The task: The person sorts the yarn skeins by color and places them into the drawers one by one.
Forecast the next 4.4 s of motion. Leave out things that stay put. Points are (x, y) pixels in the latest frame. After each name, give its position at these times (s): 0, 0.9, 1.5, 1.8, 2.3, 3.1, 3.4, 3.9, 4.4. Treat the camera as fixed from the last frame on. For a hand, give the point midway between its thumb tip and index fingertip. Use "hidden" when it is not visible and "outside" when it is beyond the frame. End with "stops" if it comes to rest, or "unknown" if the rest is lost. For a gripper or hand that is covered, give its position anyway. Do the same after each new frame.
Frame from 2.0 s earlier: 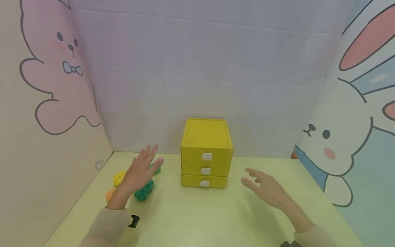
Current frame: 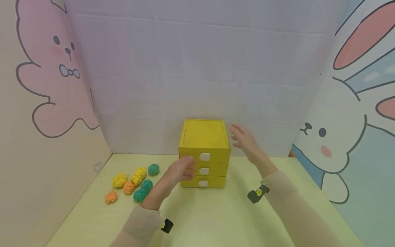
yellow drawer with white handle: (204, 154) (204, 154) (205, 155) (205, 155) (204, 155) (205, 157) (204, 159) (205, 163) (205, 168)
left hand: (193, 161) (206, 161) (209, 159) (209, 158) (208, 157) (208, 160) (208, 163) (208, 171) (209, 179)
right hand: (231, 126) (226, 132) stops

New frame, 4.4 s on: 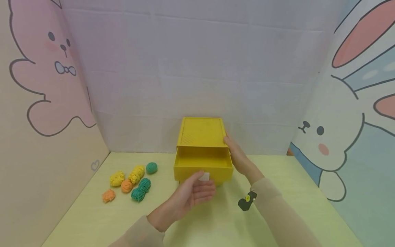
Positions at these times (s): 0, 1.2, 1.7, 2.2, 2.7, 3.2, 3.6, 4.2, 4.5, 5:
oblong teal yarn skein: (141, 189) (141, 189) (141, 189) (141, 189) (141, 189) (142, 190) (143, 189) (144, 175) (151, 154) (175, 139)
left hand: (207, 177) (207, 186) (201, 193) (171, 190) (149, 179) (146, 184) (146, 187) (148, 171) (154, 152) (179, 137)

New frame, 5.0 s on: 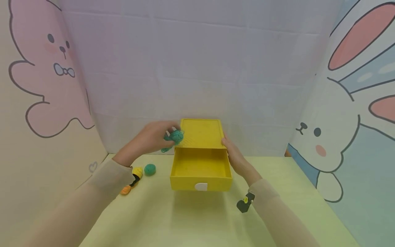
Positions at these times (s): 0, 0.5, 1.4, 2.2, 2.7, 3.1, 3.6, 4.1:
oblong teal yarn skein: (173, 140) (204, 147) (211, 167) stops
left hand: (177, 138) (208, 146) (216, 166) (214, 165) (195, 151) (168, 141) (156, 152) (152, 164)

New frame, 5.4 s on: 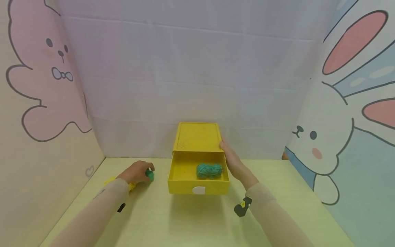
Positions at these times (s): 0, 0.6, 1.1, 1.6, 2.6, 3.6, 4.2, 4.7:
round teal yarn ball: (149, 175) (149, 157) (165, 150) (185, 158) (187, 169) stops
left hand: (151, 176) (152, 158) (169, 151) (188, 160) (190, 171) (184, 158) (169, 161) (161, 183)

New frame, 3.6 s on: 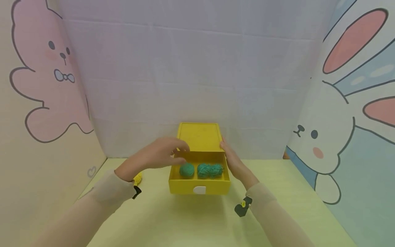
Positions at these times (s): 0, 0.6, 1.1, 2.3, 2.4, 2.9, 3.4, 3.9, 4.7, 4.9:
yellow drawer with white handle: (200, 176) (200, 176) (200, 176) (200, 175) (200, 175) (200, 173) (199, 167) (199, 161) (200, 158) (199, 158)
left hand: (185, 158) (170, 161) (162, 182) (202, 195) (202, 193) (203, 188) (202, 176) (202, 167) (202, 161) (202, 161)

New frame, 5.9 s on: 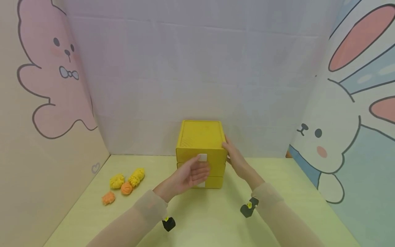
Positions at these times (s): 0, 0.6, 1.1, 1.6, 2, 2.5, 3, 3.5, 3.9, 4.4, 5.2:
yellow drawer with white handle: (201, 170) (201, 170) (201, 170) (201, 170) (201, 170) (201, 170) (201, 172) (201, 174) (201, 176) (201, 179) (202, 183)
left hand: (203, 161) (202, 172) (202, 174) (203, 173) (204, 173) (204, 173) (203, 176) (203, 179) (203, 184) (202, 189) (203, 195)

